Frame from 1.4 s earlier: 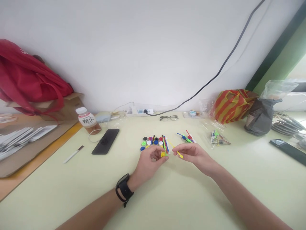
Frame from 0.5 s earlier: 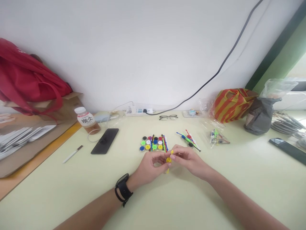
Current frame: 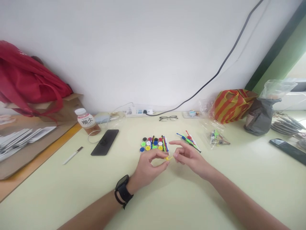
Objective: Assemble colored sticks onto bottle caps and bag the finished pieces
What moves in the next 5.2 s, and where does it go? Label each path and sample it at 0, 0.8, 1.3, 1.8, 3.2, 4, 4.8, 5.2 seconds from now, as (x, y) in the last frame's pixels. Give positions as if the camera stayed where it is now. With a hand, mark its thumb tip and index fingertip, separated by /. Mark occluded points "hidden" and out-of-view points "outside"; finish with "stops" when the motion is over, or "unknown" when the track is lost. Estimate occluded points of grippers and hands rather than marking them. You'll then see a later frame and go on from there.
yellow bottle cap: (167, 158) (172, 162) (169, 156) (170, 157) (178, 140) (176, 145) (178, 147) (178, 147)
yellow stick: (169, 159) (173, 164) (170, 159) (171, 161) (180, 141) (175, 144) (179, 145) (179, 145)
red cap with stick: (189, 137) (189, 137) (189, 137) (189, 137) hidden (179, 135) (182, 141) (182, 141)
blue cap with stick: (183, 137) (183, 137) (183, 137) (183, 137) (178, 135) (174, 140) (176, 141) (176, 141)
black cap with stick: (191, 145) (191, 145) (191, 145) (191, 145) (189, 148) (187, 151) (190, 151) (190, 151)
left hand: (168, 163)/(167, 159) (172, 164)/(171, 161) (169, 158)/(166, 153) (170, 160)/(168, 156) (169, 167)/(170, 169) (167, 165)/(169, 168) (172, 151)/(173, 153) (171, 130)/(172, 128)
right hand: (173, 155)/(168, 146) (177, 148)/(173, 141) (178, 151)/(182, 162) (172, 156)/(171, 157) (182, 146)/(177, 142) (180, 152)/(174, 145) (200, 132)/(201, 129) (199, 124)/(200, 122)

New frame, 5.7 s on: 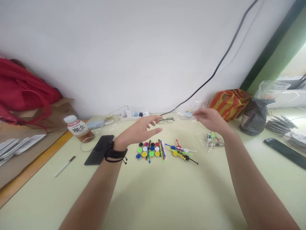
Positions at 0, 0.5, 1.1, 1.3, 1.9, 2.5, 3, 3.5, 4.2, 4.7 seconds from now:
clear plastic bag: (195, 116) (173, 141) (162, 137) (161, 138) (166, 149) (160, 121) (166, 127) (160, 122) (166, 128) (161, 127)
left hand: (163, 129)/(164, 119) (160, 138)/(158, 141) (162, 131)/(160, 134) (158, 128)/(157, 128) (164, 135)/(164, 134) (150, 116)/(154, 112) (156, 118)/(167, 117) (145, 105)/(157, 105) (167, 142)/(168, 119) (157, 138)/(156, 122)
right hand: (196, 118)/(193, 118) (179, 129)/(176, 127) (166, 134)/(162, 125) (171, 128)/(170, 127) (168, 131)/(169, 134) (171, 118)/(172, 117) (178, 118)/(162, 123) (181, 114)/(162, 120) (174, 117)/(169, 126) (192, 153)/(192, 151)

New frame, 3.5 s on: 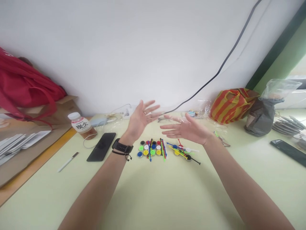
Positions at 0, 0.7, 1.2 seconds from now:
clear plastic bag: (162, 119) (168, 126) (162, 126)
left hand: (147, 102)/(159, 103) (168, 140)/(170, 118) (159, 136)/(158, 120)
right hand: (184, 112)/(164, 118) (177, 115)/(171, 124) (194, 153)/(194, 151)

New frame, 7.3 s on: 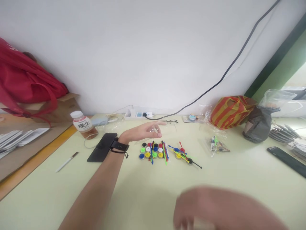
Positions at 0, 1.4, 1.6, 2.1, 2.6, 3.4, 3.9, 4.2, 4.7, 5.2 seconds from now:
red cap with stick: (182, 150) (185, 118) (181, 119) (170, 131) (162, 142) (154, 126) (160, 129) (163, 131) (168, 133) (169, 134)
blue cap with stick: (176, 149) (176, 149) (176, 149) (176, 149) (176, 149) (176, 150) (183, 130) (190, 111) (197, 105) (188, 112)
clear plastic bag: (163, 129) (166, 130) (166, 130) (163, 133) (162, 136) (157, 124) (164, 125) (168, 125) (177, 122) (181, 122)
left hand: (162, 136)/(167, 125) (163, 135)/(168, 130) (164, 134)/(170, 130) (167, 136)/(174, 131) (162, 121)/(174, 131) (163, 130)/(161, 126) (165, 133)/(165, 128) (166, 131)/(166, 127) (173, 132)/(171, 125) (174, 139)/(172, 134)
right hand: (188, 216)/(186, 219) (189, 114)/(187, 114) (187, 114)/(185, 114) (175, 127)/(175, 126) (179, 124)/(176, 126) (180, 155)/(182, 153) unknown

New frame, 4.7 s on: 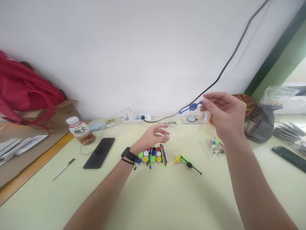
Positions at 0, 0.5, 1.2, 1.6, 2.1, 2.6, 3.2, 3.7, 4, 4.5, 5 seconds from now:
red cap with stick: (165, 137) (167, 137) (165, 135) (162, 131) (163, 131) (163, 131) (164, 132) (160, 129) (160, 130) (162, 133) (175, 135)
blue cap with stick: (193, 107) (184, 114) (185, 116) (181, 117) (176, 123) (177, 127) (173, 133) (166, 127) (166, 129) (167, 133) (180, 133)
clear plastic bag: (175, 125) (178, 124) (176, 123) (173, 122) (171, 122) (171, 122) (171, 122) (161, 116) (165, 118) (168, 121) (178, 125)
left hand: (170, 135)/(169, 127) (172, 142)/(170, 137) (169, 139)/(169, 134) (168, 136)/(165, 132) (168, 136)/(166, 132) (168, 135)/(167, 132) (168, 139)/(168, 131) (167, 136)/(167, 132) (166, 140)/(166, 131) (168, 140)/(169, 133) (169, 147)/(173, 129)
right hand: (204, 100)/(204, 97) (193, 109)/(190, 108) (193, 109)/(190, 110) (189, 113)/(188, 113) (183, 118)/(182, 118) (181, 116)/(182, 120) (183, 122)/(181, 124) (174, 127)/(177, 121) (173, 138)/(178, 141) (174, 128)/(176, 127) (178, 124)/(181, 125)

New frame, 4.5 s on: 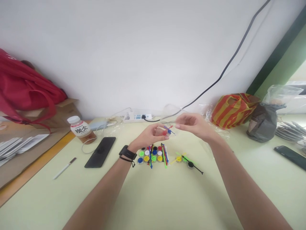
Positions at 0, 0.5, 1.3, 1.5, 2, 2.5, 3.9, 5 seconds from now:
yellow bottle cap: (179, 158) (179, 158) (179, 158) (178, 155) (182, 146) (195, 110) (165, 133) (165, 136)
yellow stick: (178, 160) (178, 160) (178, 160) (177, 157) (182, 145) (198, 107) (168, 132) (168, 136)
red cap with stick: (164, 132) (177, 134) (156, 121) (161, 126) (161, 131) (163, 133) (169, 133) (170, 134)
blue cap with stick: (169, 132) (182, 132) (160, 121) (166, 127) (167, 132) (169, 133) (172, 135) (174, 136)
clear plastic bag: (170, 120) (180, 124) (154, 113) (162, 119) (164, 125) (167, 125) (171, 125) (171, 125)
left hand: (170, 139)/(171, 132) (170, 146)/(174, 129) (165, 127)/(163, 123) (169, 135)/(165, 126) (168, 139)/(167, 129) (170, 141)/(169, 132) (173, 140)/(173, 133) (175, 143)/(174, 135)
right hand: (176, 127)/(177, 126) (181, 123)/(183, 124) (179, 130)/(179, 134) (179, 161)/(175, 158) (182, 147)/(180, 148) (199, 106)/(197, 105) (177, 124)/(179, 127) (178, 119)/(182, 124)

